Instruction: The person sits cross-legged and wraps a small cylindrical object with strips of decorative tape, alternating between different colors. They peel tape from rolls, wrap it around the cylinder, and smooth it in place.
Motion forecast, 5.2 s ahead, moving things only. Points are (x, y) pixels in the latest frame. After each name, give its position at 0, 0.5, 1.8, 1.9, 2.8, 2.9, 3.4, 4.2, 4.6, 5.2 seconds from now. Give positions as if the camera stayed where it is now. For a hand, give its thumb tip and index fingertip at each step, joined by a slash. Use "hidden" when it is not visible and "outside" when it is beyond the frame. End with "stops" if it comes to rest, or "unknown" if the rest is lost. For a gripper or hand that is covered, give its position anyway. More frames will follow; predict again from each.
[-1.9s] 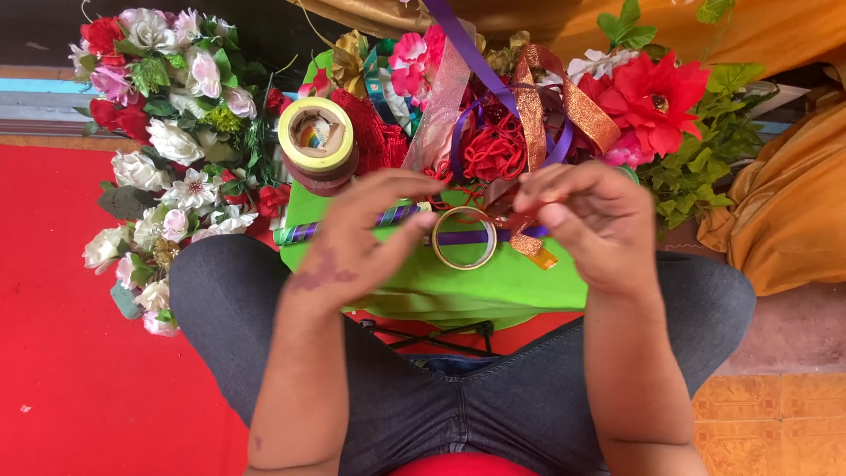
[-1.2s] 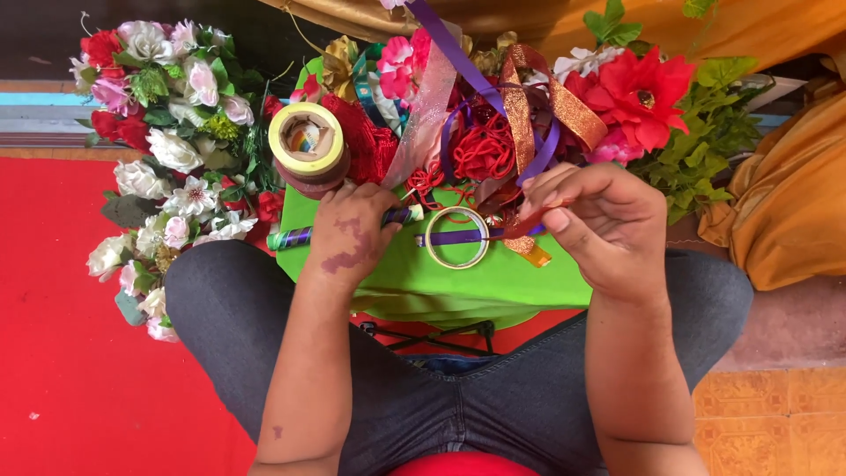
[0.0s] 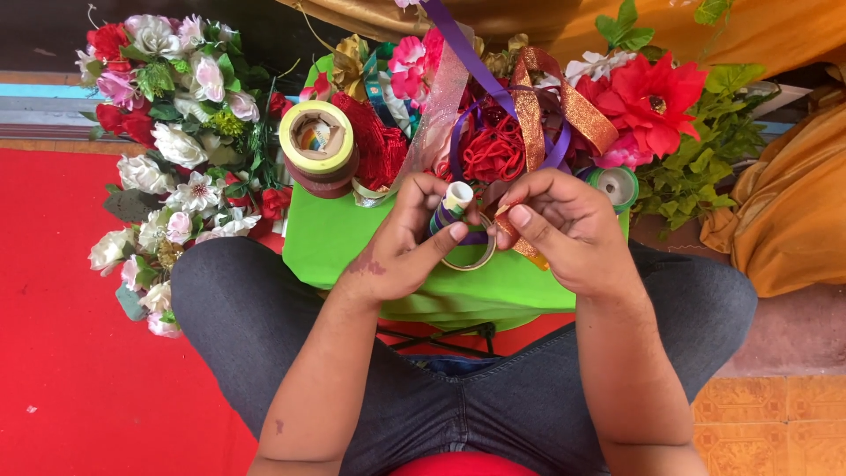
purple and green wrapped tube: (446, 218) (439, 238) (466, 210) (465, 210) (466, 211) (466, 211) (466, 211) (475, 217) stops
short red-gold glitter ribbon strip: (508, 222) (507, 214) (501, 212) (500, 212) (502, 213) (501, 213) (502, 213) (488, 222) stops
left hand: (462, 227)/(455, 193) (447, 210)/(470, 183) (467, 216)/(485, 196) (467, 216)/(484, 198) (464, 212)/(486, 201) (464, 212)/(488, 201) (464, 211)/(487, 207) (472, 218)/(501, 218) (465, 217)/(492, 222) (471, 226)/(494, 226)
right hand: (511, 213)/(503, 203) (515, 212)/(513, 196) (490, 207)/(497, 197) (489, 208)/(497, 198) (484, 210)/(495, 202) (484, 211)/(494, 201) (489, 211)/(501, 194) (485, 220)/(488, 215) stops

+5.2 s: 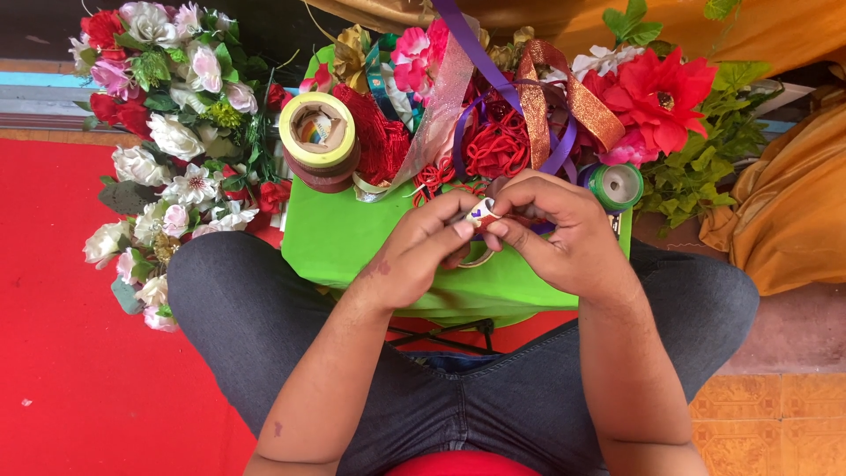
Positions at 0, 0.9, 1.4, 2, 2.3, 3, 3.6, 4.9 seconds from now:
left hand: (475, 224)/(499, 224) (479, 222)/(496, 221) (475, 223)/(495, 216) (465, 232)/(493, 225) (473, 232)/(491, 225) (472, 229)/(493, 223) (460, 210)/(482, 202) (471, 219)/(486, 231)
right hand: (487, 220)/(493, 217) (483, 217)/(486, 212) (486, 216)/(489, 209) (487, 227)/(493, 225) (488, 230)/(494, 226) (490, 228)/(495, 226) (501, 212)/(511, 198) (489, 216)/(496, 189)

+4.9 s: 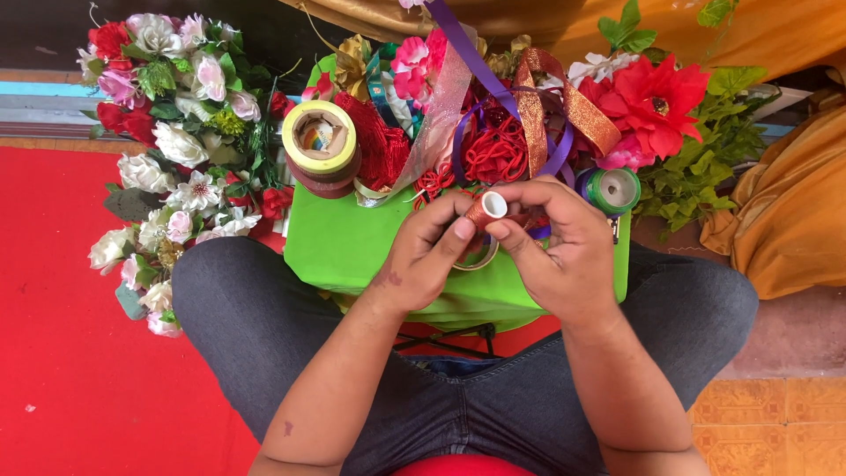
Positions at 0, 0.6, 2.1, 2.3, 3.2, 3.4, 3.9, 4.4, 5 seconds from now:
purple and green wrapped tube: (478, 221) (432, 259) (376, 233) (370, 235) (386, 229) (384, 230) (360, 226) stops
short red-gold glitter ribbon strip: (480, 214) (450, 240) (444, 234) (440, 237) stops
thin yellow tape roll: (472, 249) (472, 249) (467, 240) (464, 236) (549, 220) (538, 220) (508, 198) (504, 184) (466, 187)
left hand: (469, 222)/(484, 234) (410, 205)/(454, 251) (398, 235)/(401, 203) (397, 236)/(395, 212) (403, 240)/(400, 214) (400, 243)/(400, 209) (421, 257)/(403, 197) (455, 192)/(482, 182) (432, 193)/(433, 153)
right hand: (487, 219)/(493, 193) (529, 219)/(507, 217) (476, 279)/(477, 258) (472, 271)/(473, 265) (550, 268)/(570, 263) (539, 268)/(559, 263) (500, 249)/(522, 236) (504, 218)/(514, 213) (486, 221)/(499, 196)

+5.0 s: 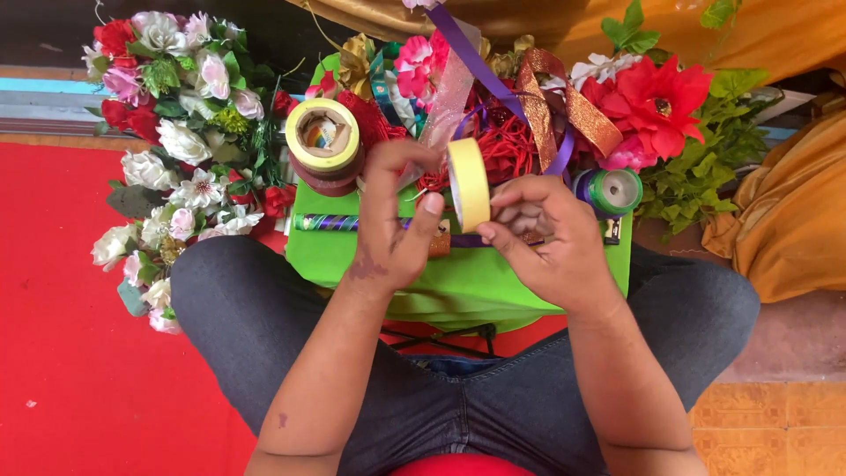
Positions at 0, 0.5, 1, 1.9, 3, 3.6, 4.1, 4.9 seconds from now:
left hand: (434, 191)/(436, 151) (478, 214)/(471, 209) (479, 217)/(474, 219) (482, 215)/(474, 222) (473, 214)/(455, 229) (477, 210)/(471, 210) (482, 212)/(474, 217) (486, 211)/(486, 213)
right hand: (488, 220)/(500, 195) (481, 201)/(488, 192) (489, 203)/(490, 209) (492, 201)/(496, 206) (487, 206)/(488, 210) (486, 201)/(487, 192) (494, 198)/(495, 203) (500, 209)/(503, 201)

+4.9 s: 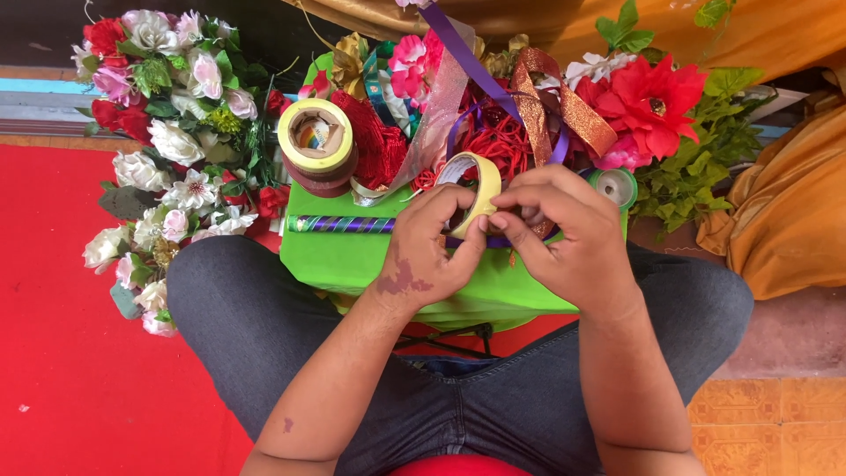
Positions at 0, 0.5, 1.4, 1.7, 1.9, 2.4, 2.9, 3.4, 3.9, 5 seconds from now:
purple and green wrapped tube: (366, 225) (366, 225) (366, 225) (366, 225) (366, 225) (366, 225) (366, 226) (410, 215) (401, 211) (433, 233)
short red-gold glitter ribbon strip: (432, 242) (432, 242) (432, 242) (432, 242) (432, 242) (432, 242) (433, 243) (469, 220) (475, 212) (461, 247)
thin yellow tape roll: (468, 193) (461, 188) (473, 194) (472, 193) (472, 212) (504, 269) (475, 268) (486, 266) stops
left hand: (480, 212)/(481, 214) (480, 213)/(479, 210) (472, 215)/(480, 214) (465, 210)/(475, 209) (462, 226)/(466, 230) (426, 211)/(431, 195) (401, 238)/(403, 218) (426, 224)/(435, 198) (431, 219)/(437, 179) (439, 232)/(465, 240)
right hand: (494, 210)/(497, 202) (495, 206)/(498, 213) (488, 208)/(489, 211) (498, 205)/(494, 210) (518, 210)/(518, 182) (513, 309)/(502, 274) (484, 309)/(473, 267) (467, 235)/(505, 184) (485, 212)/(513, 176) (501, 210)/(501, 204)

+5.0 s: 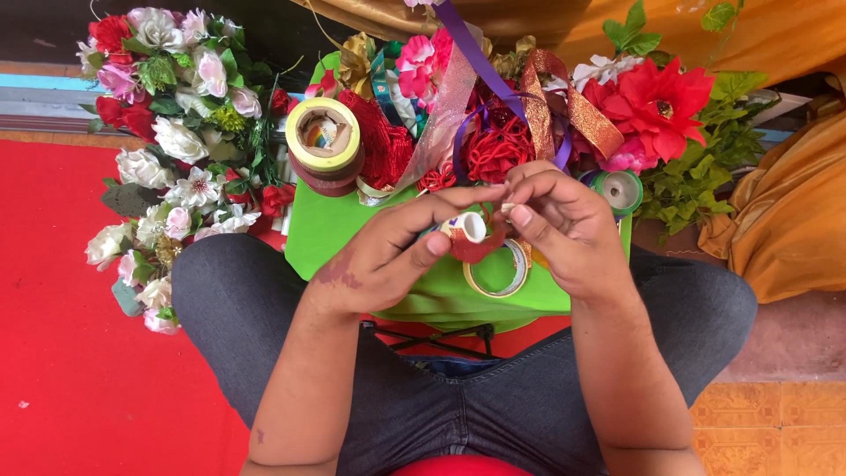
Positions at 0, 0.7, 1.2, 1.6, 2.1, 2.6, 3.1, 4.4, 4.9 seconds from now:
purple and green wrapped tube: (447, 231) (454, 229) (452, 223) (449, 230) (445, 241) (444, 232) (451, 213) (450, 212) (447, 222)
short red-gold glitter ribbon strip: (476, 246) (471, 244) (466, 238) (480, 238) (487, 246) (485, 239) (466, 224) (464, 225) (476, 230)
small piece of yellow tape: (508, 208) (510, 204) (506, 193) (505, 212) (504, 203) (502, 192) (500, 181) (499, 193) hidden
left hand: (451, 231)/(477, 239) (446, 231)/(469, 244) (444, 223)/(469, 236) (459, 228)/(469, 240) (481, 240)/(475, 238) (474, 228)/(475, 235) (437, 212)/(462, 226) (442, 215)/(467, 229) (463, 221)/(464, 224)
right hand: (510, 210)/(510, 204) (504, 210)/(515, 199) (509, 209)/(530, 174) (525, 209)/(522, 195) (509, 224)/(499, 215) (501, 215)/(502, 203) (516, 190)/(526, 167) (498, 198)/(538, 177) (506, 211)/(501, 193)

